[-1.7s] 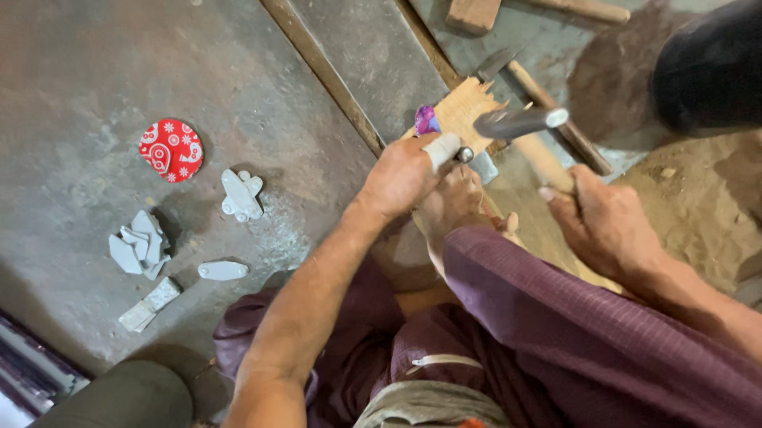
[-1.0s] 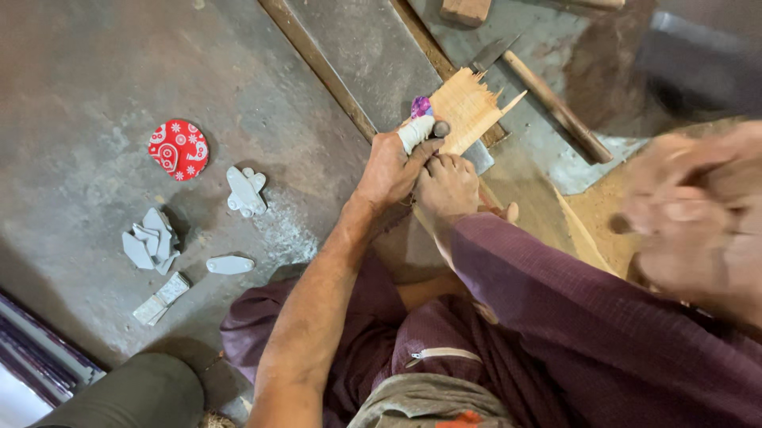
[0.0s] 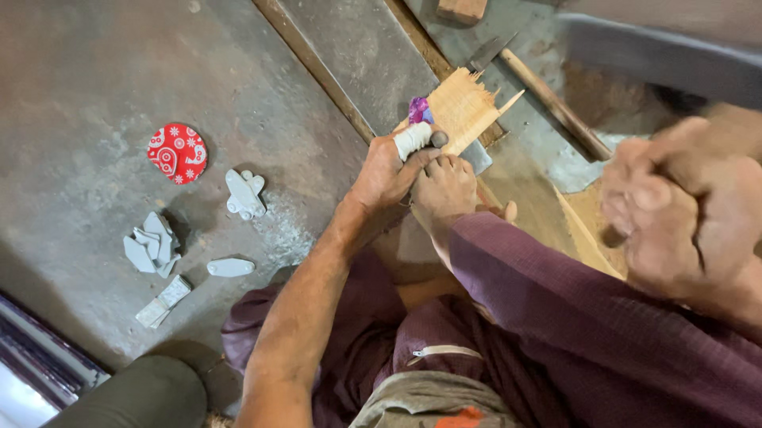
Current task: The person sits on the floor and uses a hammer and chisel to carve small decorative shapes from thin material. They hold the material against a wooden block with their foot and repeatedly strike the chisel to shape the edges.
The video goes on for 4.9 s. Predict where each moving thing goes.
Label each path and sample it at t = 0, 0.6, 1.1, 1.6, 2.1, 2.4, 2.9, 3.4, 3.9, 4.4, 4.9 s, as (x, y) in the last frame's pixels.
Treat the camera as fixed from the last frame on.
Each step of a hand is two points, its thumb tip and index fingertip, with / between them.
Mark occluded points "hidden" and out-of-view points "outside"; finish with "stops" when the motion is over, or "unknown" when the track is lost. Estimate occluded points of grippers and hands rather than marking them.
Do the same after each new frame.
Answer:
steel hammer with wooden handle: (697, 89) (595, 114) (516, 129) (652, 190) (572, 98) (557, 135) (536, 189) stops
short steel chisel: (438, 139) (427, 126) (421, 113) (418, 97) (393, 98) (432, 109) (226, 160) (217, 198) hidden hidden hidden
purple oval metal piece with white back: (419, 113) (422, 121) (426, 131) (424, 132) (418, 134) (446, 101) (247, 152) (234, 191) stops
left hand: (432, 152)/(437, 138) (422, 138)/(424, 122) (421, 128)/(423, 113) (418, 113)/(420, 96) (420, 102)/(406, 83) (452, 117)/(431, 105) (250, 147)/(244, 153) (229, 201)/(218, 191) (234, 278)/(219, 262) (235, 280)/(214, 266) (240, 276)/(218, 270)
right hand: (593, 184)/(593, 184) (584, 181)/(595, 177) (527, 169)/(543, 164) (634, 125)/(615, 114) (539, 139)/(546, 162) (432, 151)/(445, 153) (415, 220)/(417, 229) (423, 210)/(425, 211) (420, 209)/(425, 212) (417, 213)/(422, 218) (412, 215)/(414, 220)

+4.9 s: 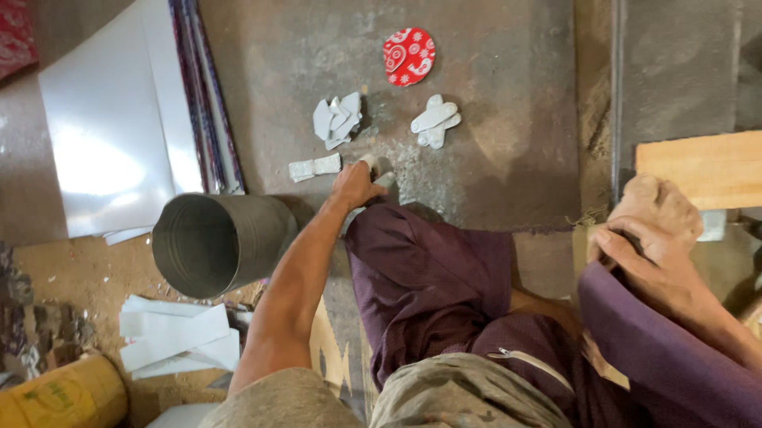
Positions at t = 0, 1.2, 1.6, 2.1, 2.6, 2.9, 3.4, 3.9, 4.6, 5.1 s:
short steel chisel: hidden (635, 150) (633, 116) (697, 102) (707, 102) (710, 104) (721, 114) (717, 137) (732, 124) (732, 130)
red patterned oval metal piece with white back: (382, 182) (698, 145) (672, 155) (673, 164) (690, 162) (687, 162) (685, 165) (696, 168) (691, 166) (690, 168)
left hand: (388, 189)/(375, 173) (664, 161)/(650, 148) (641, 129)/(655, 102) (699, 108)/(707, 86) (705, 117)/(718, 97) (709, 121)/(728, 104) (710, 132)/(729, 116) (719, 139)/(738, 118) (713, 140)/(737, 122) (714, 143)/(738, 125)
right hand: (603, 237)/(594, 242) (732, 121)/(720, 118) (700, 132)/(698, 120) (713, 140)/(708, 125) (752, 138)/(757, 122) outside outside outside outside outside

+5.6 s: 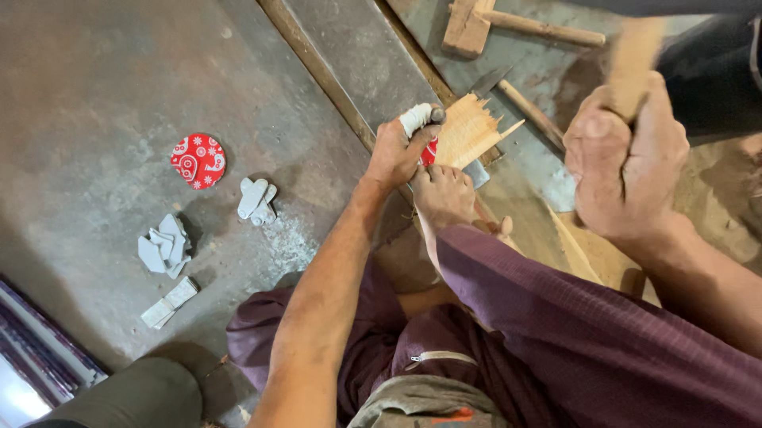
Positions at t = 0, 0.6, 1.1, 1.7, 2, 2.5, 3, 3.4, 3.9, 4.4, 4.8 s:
steel hammer with wooden handle: (633, 62) (534, 117) (508, 129) (515, 132) (689, 115) (529, 137) (589, 105) (511, 147) (515, 149) (513, 157) (501, 163)
short steel chisel: (436, 115) (442, 122) (444, 127) (443, 126) (443, 130) (441, 134) (437, 133) (438, 136) (437, 139) (436, 140) (440, 148)
red patterned oval metal piece with white back: (430, 150) (431, 153) (431, 158) (431, 157) (430, 159) (429, 124) (430, 149) (429, 125) stops
left hand: (433, 128)/(437, 110) (438, 134)/(441, 120) (438, 139)/(441, 125) (438, 141)/(442, 125) (439, 141)/(442, 128) (433, 149)/(441, 131) (432, 147)/(435, 130) (430, 151)/(437, 132) (430, 154)/(437, 138) stops
right hand: (578, 131)/(573, 116) (526, 147)/(543, 148) (512, 158)/(529, 159) (532, 171)/(545, 170) (571, 158)/(565, 177) (533, 171)/(540, 163) (580, 150)/(581, 165) (525, 179)/(542, 183) (527, 177)/(541, 180) (527, 187)/(540, 182) (514, 190)/(533, 185)

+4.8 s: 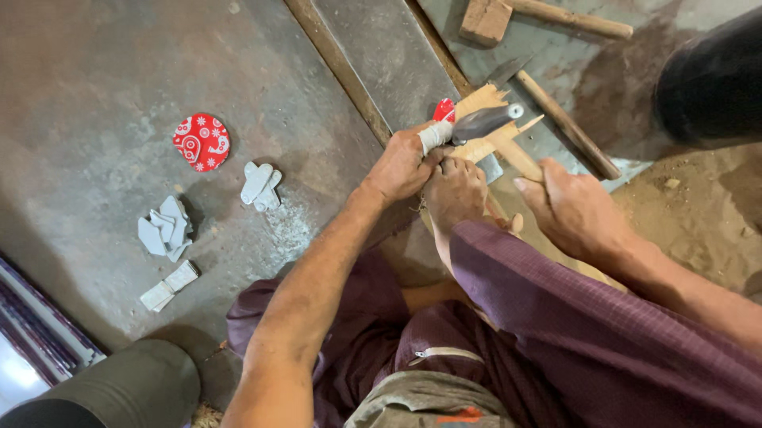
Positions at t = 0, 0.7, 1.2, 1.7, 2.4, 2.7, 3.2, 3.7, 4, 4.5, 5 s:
steel hammer with wooden handle: (517, 156) (620, 110) (586, 121) (546, 163) (550, 129) (550, 129) (550, 129) (544, 162) (554, 153) (612, 127) (598, 98)
short steel chisel: (454, 138) (453, 133) (423, 110) (433, 95) (386, 85) (367, 81) (426, 83) (442, 90) (450, 91) (451, 91) (454, 97)
red patterned oval metal piece with white back: (444, 114) (446, 111) (446, 128) (447, 125) (442, 127) (436, 131) (438, 131) (443, 133) stops
left hand: (443, 148)/(455, 128) (443, 149)/(454, 131) (445, 121)/(444, 112) (451, 101)/(453, 91) (428, 138)/(417, 145) (381, 77)/(385, 81) (433, 95)/(432, 81) (444, 104)/(448, 92) (449, 104)/(452, 87) (447, 106)/(452, 89) (451, 111)/(454, 91)
right hand: (528, 184)/(548, 179) (598, 166)/(593, 175) (581, 154)/(583, 178) (539, 150)/(555, 140) (452, 104)/(448, 99) (445, 107)/(439, 100) (456, 105)/(475, 99) (550, 192)/(563, 194) (566, 173)/(586, 183) (607, 164)/(628, 175) (572, 136)/(593, 133)

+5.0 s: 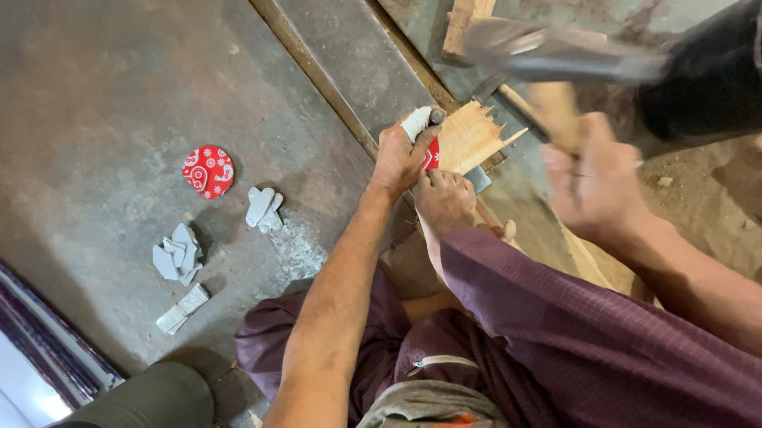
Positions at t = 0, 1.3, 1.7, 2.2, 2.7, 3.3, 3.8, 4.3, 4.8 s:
steel hammer with wooden handle: (556, 113) (558, 92) (518, 129) (533, 122) (532, 135) (584, 108) (541, 151) (482, 170) (474, 169)
short steel chisel: (436, 117) (437, 123) (440, 125) (443, 129) (445, 133) (447, 137) (419, 124) (409, 105) (395, 99)
red patterned oval metal piece with white back: (431, 153) (431, 157) (433, 158) (434, 160) (434, 163) (435, 166) (430, 153) (421, 140) (422, 141)
left hand: (433, 129)/(435, 111) (434, 135)/(438, 123) (440, 139)/(443, 126) (440, 143)/(443, 130) (442, 145)/(444, 133) (444, 148)/(447, 136) (439, 133)/(431, 117) (420, 128)/(410, 113) (400, 101)/(401, 100)
right hand: (540, 147)/(561, 144) (564, 156)/(570, 158) (534, 169)/(552, 172) (553, 171)/(561, 172) (549, 186)/(562, 192) (591, 183)/(587, 182) (543, 189)/(556, 194) (502, 198)/(521, 200) (494, 195)/(514, 191)

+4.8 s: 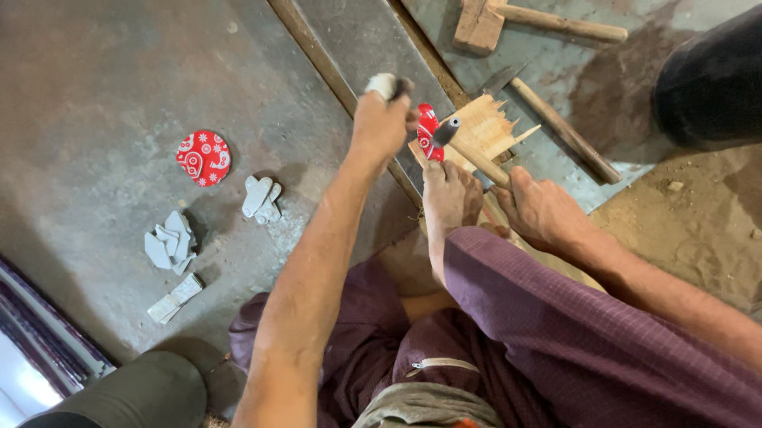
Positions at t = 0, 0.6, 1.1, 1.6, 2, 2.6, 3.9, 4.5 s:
steel hammer with wooden handle: (481, 163) (498, 165) (547, 114) (512, 148) (540, 136) (515, 148) (716, 90) (715, 71)
short steel chisel: (402, 87) (425, 114) (438, 120) (439, 126) (445, 127) (443, 131) (445, 135) (439, 128)
left hand: (408, 89)/(408, 89) (432, 125)/(437, 115) (438, 131)/(443, 116) (440, 136)/(442, 121) (440, 139)/(443, 125) (441, 142)/(445, 124) (441, 148)/(447, 132) (435, 141)/(442, 128)
right hand: (500, 191)/(521, 187) (508, 192)/(524, 189) (566, 161)/(573, 168) (525, 180)/(549, 181) (551, 176)/(561, 174) (538, 183)/(557, 187) (626, 168)/(617, 178) (646, 158)/(630, 150)

